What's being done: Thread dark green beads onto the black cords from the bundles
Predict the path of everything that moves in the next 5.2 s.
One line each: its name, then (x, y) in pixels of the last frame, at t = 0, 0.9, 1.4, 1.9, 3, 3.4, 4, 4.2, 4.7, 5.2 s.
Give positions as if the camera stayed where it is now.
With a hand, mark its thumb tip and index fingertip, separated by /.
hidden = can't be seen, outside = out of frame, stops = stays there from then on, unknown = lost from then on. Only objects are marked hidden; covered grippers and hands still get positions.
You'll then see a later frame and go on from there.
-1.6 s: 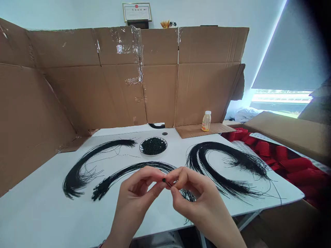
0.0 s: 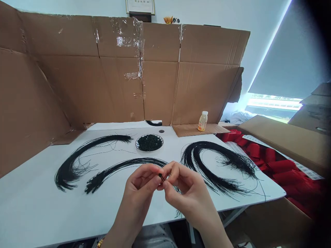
black cord: (165, 181) (164, 183) (166, 184) (166, 184) (165, 183) (167, 183) (166, 182) (163, 184) (175, 176) (165, 178)
dark green bead: (160, 176) (160, 177) (163, 177) (163, 178) (162, 177) (165, 177) (163, 179) (159, 183) (161, 180) (162, 177)
left hand: (164, 175)/(159, 173) (164, 175)/(159, 173) (167, 174)/(161, 175) (166, 175)/(161, 175) (166, 175)/(161, 175) (169, 176)/(163, 175) (167, 176)/(160, 173) (161, 179)/(156, 166) (137, 193)/(142, 193) (140, 189)/(144, 194)
right hand: (161, 188)/(173, 192) (165, 188)/(174, 196) (168, 190)/(176, 199) (167, 189)/(176, 197) (165, 189)/(178, 194) (168, 190)/(181, 193) (163, 182)/(169, 191) (159, 180)/(163, 191) (172, 173)/(177, 184) (163, 177)/(168, 187)

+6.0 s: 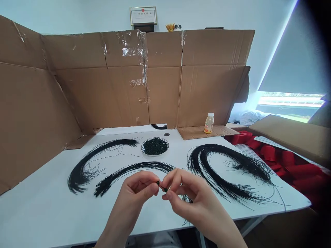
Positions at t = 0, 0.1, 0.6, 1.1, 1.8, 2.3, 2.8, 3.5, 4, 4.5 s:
black cord: (168, 191) (168, 192) (169, 196) (170, 197) (164, 188) (157, 183) (155, 188) (160, 194) (149, 190) (149, 188)
dark green bead: (164, 189) (165, 191) (167, 194) (167, 195) (163, 187) (156, 183) (153, 187) hidden hidden hidden
dark green bead: (158, 183) (159, 184) (161, 189) (162, 190) (159, 185) (153, 181) (151, 187) (146, 185) (142, 183) (146, 184)
left hand: (160, 184)/(157, 183) (160, 186)/(156, 184) (162, 192)/(157, 189) (163, 192)/(158, 189) (161, 186)/(158, 185) (155, 180)/(152, 170) (151, 189)/(148, 183) (148, 190)/(147, 198) (140, 179)/(141, 165) (144, 178)/(146, 168)
right hand: (167, 194)/(173, 199) (167, 195)/(174, 200) (169, 203)/(177, 205) (171, 203)/(179, 205) (166, 194)/(170, 195) (157, 185)/(156, 189) (151, 186)/(151, 182) (152, 194)/(153, 197) (148, 188)/(150, 195) (148, 186)/(151, 195)

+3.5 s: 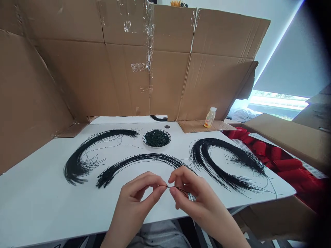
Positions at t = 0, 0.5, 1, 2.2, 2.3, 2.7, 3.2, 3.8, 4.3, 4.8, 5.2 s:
black cord: (178, 188) (169, 184) (169, 182) (172, 180) (172, 180) (171, 182) (173, 187) stops
dark green bead: (162, 179) (159, 177) (163, 178) (166, 177) (167, 178) (166, 179) (168, 184) (168, 185) stops
left hand: (166, 184)/(165, 192) (159, 173)/(155, 158) (163, 172)/(160, 161) (168, 173)/(159, 166) (169, 173)/(160, 166) (168, 174)/(158, 166) (167, 179)/(157, 171) (167, 180)/(159, 170) (168, 180)/(161, 171) (167, 181)/(160, 172) (167, 183)/(163, 173)
right hand: (169, 187)/(171, 191) (168, 182)/(171, 190) (167, 180)/(173, 189) (172, 180)/(175, 189) (172, 179)/(177, 188) (171, 181)/(178, 191) (172, 185)/(180, 197) (170, 184)/(179, 195) (170, 186)/(179, 195) (171, 185)/(179, 195) (172, 189)/(176, 197)

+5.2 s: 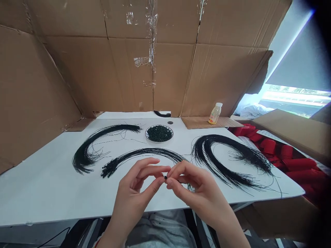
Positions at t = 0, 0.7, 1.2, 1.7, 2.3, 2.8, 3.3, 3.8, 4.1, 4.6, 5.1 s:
black cord: (168, 178) (176, 177) (184, 166) (172, 168) (174, 179) (175, 181) (176, 180) (174, 182) (174, 180) (170, 177) (177, 175)
dark green bead: hidden hidden (156, 174) (161, 167) (161, 175) (162, 176) (164, 176) (163, 175) (162, 175) (164, 176) (177, 175)
left hand: (163, 174)/(159, 165) (163, 175)/(167, 180) (154, 173)/(159, 173) (162, 168)/(162, 168) (164, 174)/(161, 174) (165, 174)/(161, 175) (166, 176)/(164, 176) (164, 174)/(161, 171) (164, 175)/(160, 171) (164, 174)/(163, 174) (166, 174)/(167, 177)
right hand: (167, 180)/(171, 188) (170, 178)/(170, 181) (184, 167)/(185, 171) (170, 166)/(172, 173) (167, 179)/(172, 184) (167, 182)/(171, 185) (169, 181)/(172, 185) (168, 181)/(171, 187) (168, 180)/(172, 185) (166, 176)/(166, 181) (171, 177)/(171, 180)

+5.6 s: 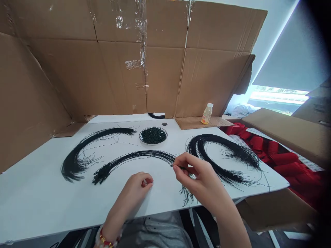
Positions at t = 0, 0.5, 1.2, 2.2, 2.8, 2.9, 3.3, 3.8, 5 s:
black cord: (177, 166) (164, 172) (165, 178) (165, 179) (165, 179) (165, 178) (160, 177) (143, 184) (157, 177)
dark green bead: hidden (155, 172) (154, 174) (155, 175) (155, 175) (156, 175) (153, 177) (139, 184) (146, 180)
left hand: (152, 183)/(155, 184) (155, 168)/(155, 172) (154, 170)/(155, 174) (156, 172)/(155, 175) (156, 173)/(155, 175) (156, 172)/(154, 173) (150, 173)/(152, 180) (138, 180)/(136, 192) (143, 176)/(142, 190)
right hand: (175, 168)/(176, 174) (161, 171)/(163, 177) (158, 177)/(161, 182) (158, 179)/(162, 185) (158, 179)/(161, 185) (158, 179)/(159, 185) (155, 176)/(153, 181) (135, 188)/(142, 188) (154, 175)/(161, 182)

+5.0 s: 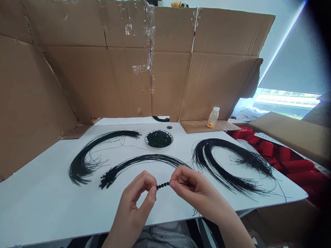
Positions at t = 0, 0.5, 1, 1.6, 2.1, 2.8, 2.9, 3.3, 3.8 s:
black cord: (169, 183) (171, 186) (174, 189) (170, 188) (170, 188) (151, 150) (154, 155) (154, 157) (157, 159)
dark green bead: (158, 187) (160, 189) (163, 198) (166, 200) (164, 194) hidden hidden hidden hidden
left hand: (155, 183)/(155, 198) (157, 186)/(155, 201) (158, 201)/(162, 205) (166, 202)/(167, 199) (164, 195)/(165, 197) (86, 153)/(89, 154) (93, 160)/(96, 161) (114, 166)/(112, 170) (108, 172)/(112, 174)
right hand: (167, 182)/(174, 190) (168, 184)/(177, 193) (170, 186)/(179, 194) (164, 191)/(174, 193) (165, 191)/(174, 195) (207, 150)/(211, 162) (203, 154)/(205, 162) (189, 163)/(190, 167) (193, 177)/(192, 181)

